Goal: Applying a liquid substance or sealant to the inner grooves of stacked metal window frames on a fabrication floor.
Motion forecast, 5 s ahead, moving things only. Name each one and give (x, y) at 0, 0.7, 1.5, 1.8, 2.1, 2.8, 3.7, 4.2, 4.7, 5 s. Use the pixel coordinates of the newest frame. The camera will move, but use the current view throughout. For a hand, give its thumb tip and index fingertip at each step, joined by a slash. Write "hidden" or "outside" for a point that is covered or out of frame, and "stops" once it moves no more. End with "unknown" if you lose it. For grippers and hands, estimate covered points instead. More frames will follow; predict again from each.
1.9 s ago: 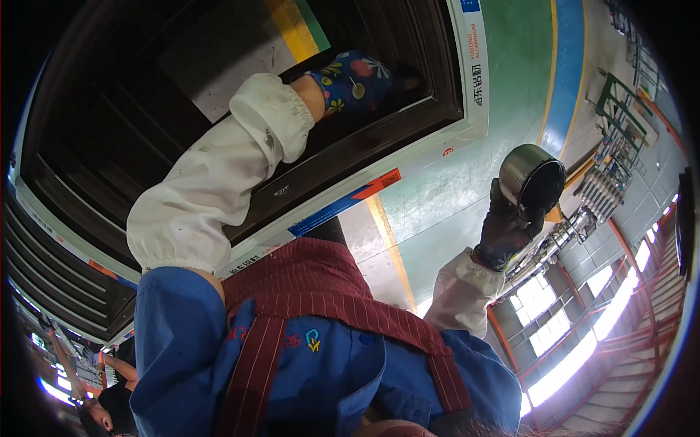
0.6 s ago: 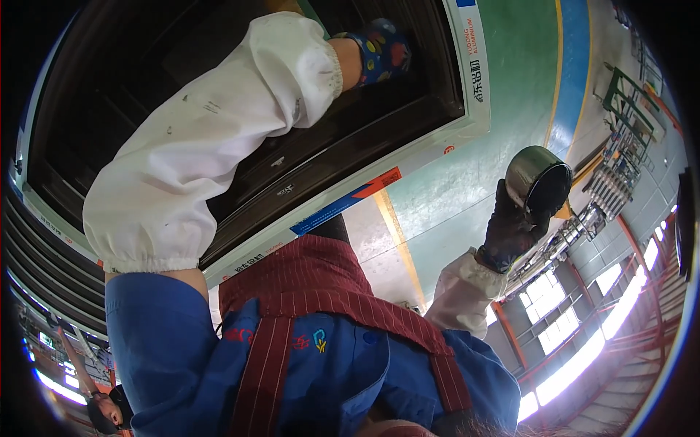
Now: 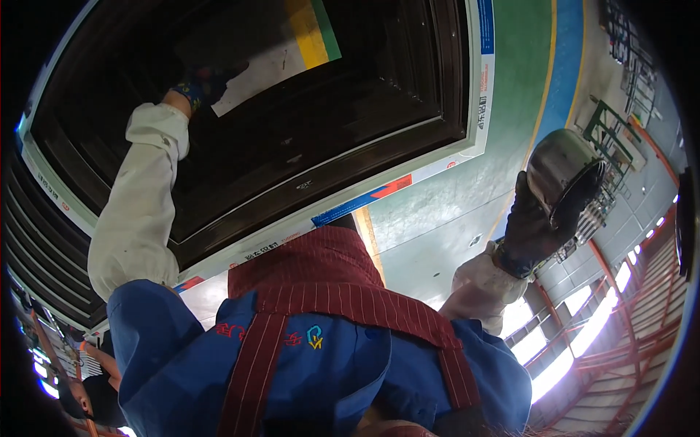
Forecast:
small metal cup of black sealant: (564, 175) (393, 34) (343, 241) (246, 305) (192, 323) (189, 224) (197, 172) (210, 180) (201, 204) (201, 206)
left hand: (227, 83)/(231, 74) (436, 157)/(413, 84) (376, 293)/(334, 278) (282, 359)/(258, 347) (222, 366)/(204, 348) (130, 293)/(136, 286) (163, 251)/(169, 237) (161, 262)/(165, 245) (154, 262)/(162, 253) (147, 273)/(156, 267)
right hand: (575, 205)/(580, 173) (454, 51)/(434, 28) (394, 253)/(364, 191) (281, 311)/(268, 295) (212, 332)/(195, 315) (214, 263)/(218, 216) (206, 209)/(223, 166) (210, 219)/(235, 168) (202, 241)/(218, 191) (202, 242)/(219, 193)

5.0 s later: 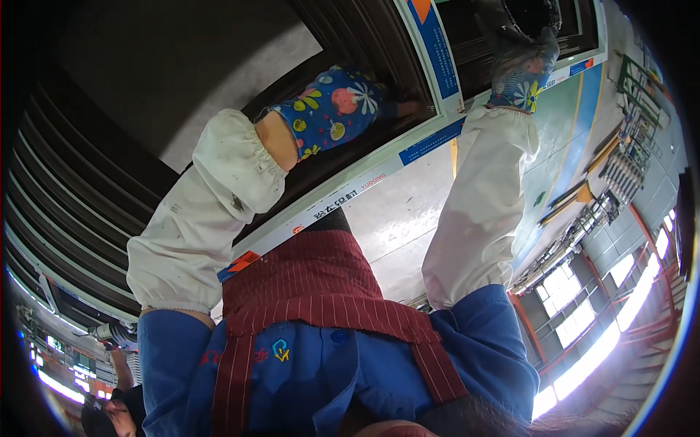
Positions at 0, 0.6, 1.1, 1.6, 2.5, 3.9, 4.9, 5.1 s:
small metal cup of black sealant: (521, 16) (519, 17) (518, 18) (525, 29) (515, 8) (519, 8) (521, 3) (511, 1)
left hand: (376, 111)/(391, 105) (353, 119)/(359, 100) (339, 121)/(346, 104) (449, 58)/(484, 54) (310, 93)/(327, 90) (342, 97)/(344, 94) (353, 89)/(369, 83) (340, 91)/(359, 90)

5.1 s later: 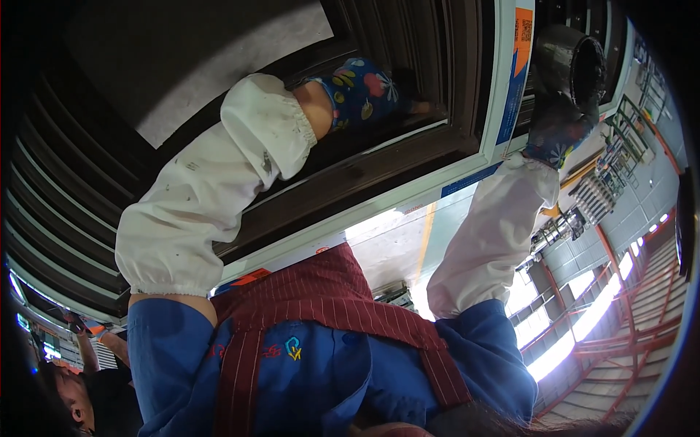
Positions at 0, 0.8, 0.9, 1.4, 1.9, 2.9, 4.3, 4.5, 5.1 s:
small metal cup of black sealant: (569, 66) (553, 41) (566, 66) (293, 34) (120, 145) (110, 87) (124, 80) stops
left hand: (377, 99)/(394, 101) (257, 191)/(274, 157) (266, 197)/(285, 145) (192, 325)/(133, 292) (128, 239)/(130, 226) (109, 282)/(127, 295) (113, 274)/(122, 271) (116, 274)/(124, 275) (117, 271)/(129, 276)
right hand: (593, 96)/(582, 64) (608, 278)/(618, 267) (598, 220)/(604, 201) (371, 70)/(344, 35) (122, 142)/(118, 107) (104, 77)/(110, 48) (118, 69)/(127, 37) stops

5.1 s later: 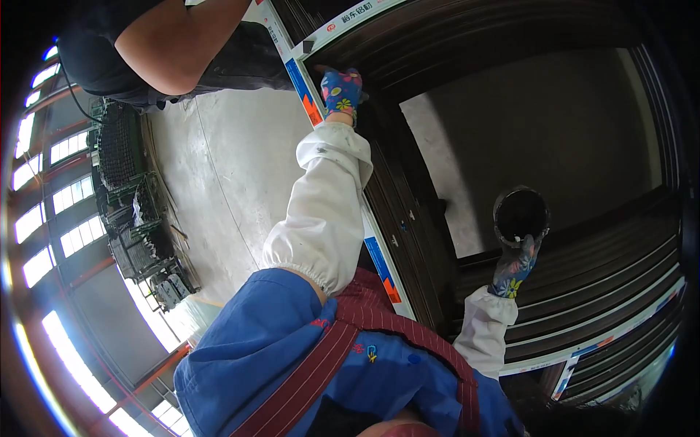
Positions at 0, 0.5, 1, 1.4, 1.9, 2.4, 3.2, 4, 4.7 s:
small metal cup of black sealant: (521, 217) (519, 212) (503, 198) (523, 210) (519, 208) (492, 182) (515, 193) (513, 195) (511, 198)
left hand: (353, 71)/(331, 72) (452, 103)/(455, 78) (483, 221)/(480, 205) (360, 78)/(327, 65) (363, 78)/(361, 81) (487, 209)/(481, 188) (343, 70)/(328, 62) (358, 72)/(351, 67) (364, 85)/(336, 76)
right hand: (531, 241)/(538, 226) (530, 235)/(536, 219) (512, 219)/(525, 209) (529, 231)/(535, 219) (526, 229)/(536, 218) (507, 199)/(519, 186) (520, 213)/(529, 204) (525, 217)/(528, 205) (523, 220)/(524, 207)

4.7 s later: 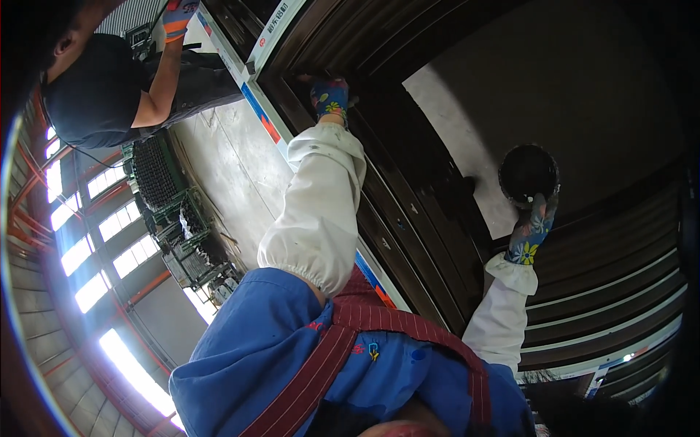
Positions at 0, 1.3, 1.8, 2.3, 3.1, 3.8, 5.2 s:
small metal cup of black sealant: (528, 176) (533, 179) (526, 175) (515, 184) (475, 249) (255, 261) (341, 207)
left hand: (340, 79)/(311, 77) (336, 68)/(330, 70) (433, 88)/(435, 74) (489, 217)/(489, 189) (308, 214)/(302, 178) (204, 267)/(199, 257) (267, 274)/(273, 240)
right hand: (544, 203)/(545, 186) (551, 209)/(547, 188) (541, 200)/(541, 184) (531, 210)/(532, 194) (481, 281)/(496, 255) (264, 291)/(268, 264) (345, 248)/(386, 218)

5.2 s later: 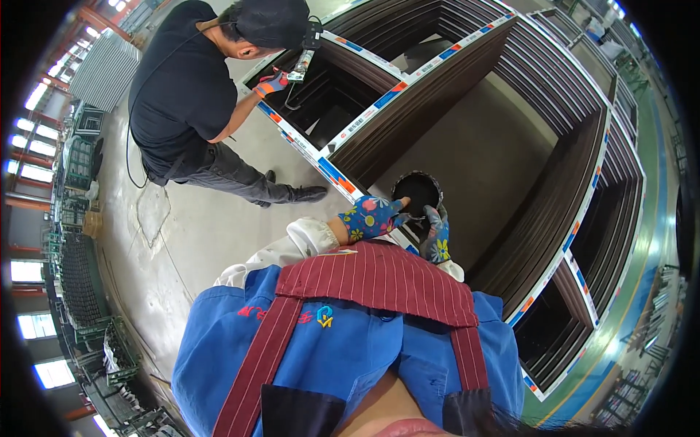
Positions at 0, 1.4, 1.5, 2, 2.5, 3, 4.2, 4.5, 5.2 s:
small metal cup of black sealant: (417, 197) (408, 193) (408, 192) (406, 191) (405, 193) (406, 195) (316, 153) (317, 129) (347, 97)
left hand: (404, 218)/(405, 199) (397, 216)/(396, 196) (397, 216)/(396, 196) (396, 217)/(392, 196) (396, 218)/(391, 197) (397, 221)/(394, 199) (296, 168)/(291, 165) (299, 141)/(295, 139) (303, 66)/(307, 55)
right hand: (428, 207)/(433, 199) (418, 203)/(424, 194) (418, 203)/(423, 194) (417, 201)/(423, 191) (419, 202)/(422, 193) (419, 203)/(424, 193) (324, 158)/(334, 153) (324, 131)/(336, 126) (350, 101)/(363, 101)

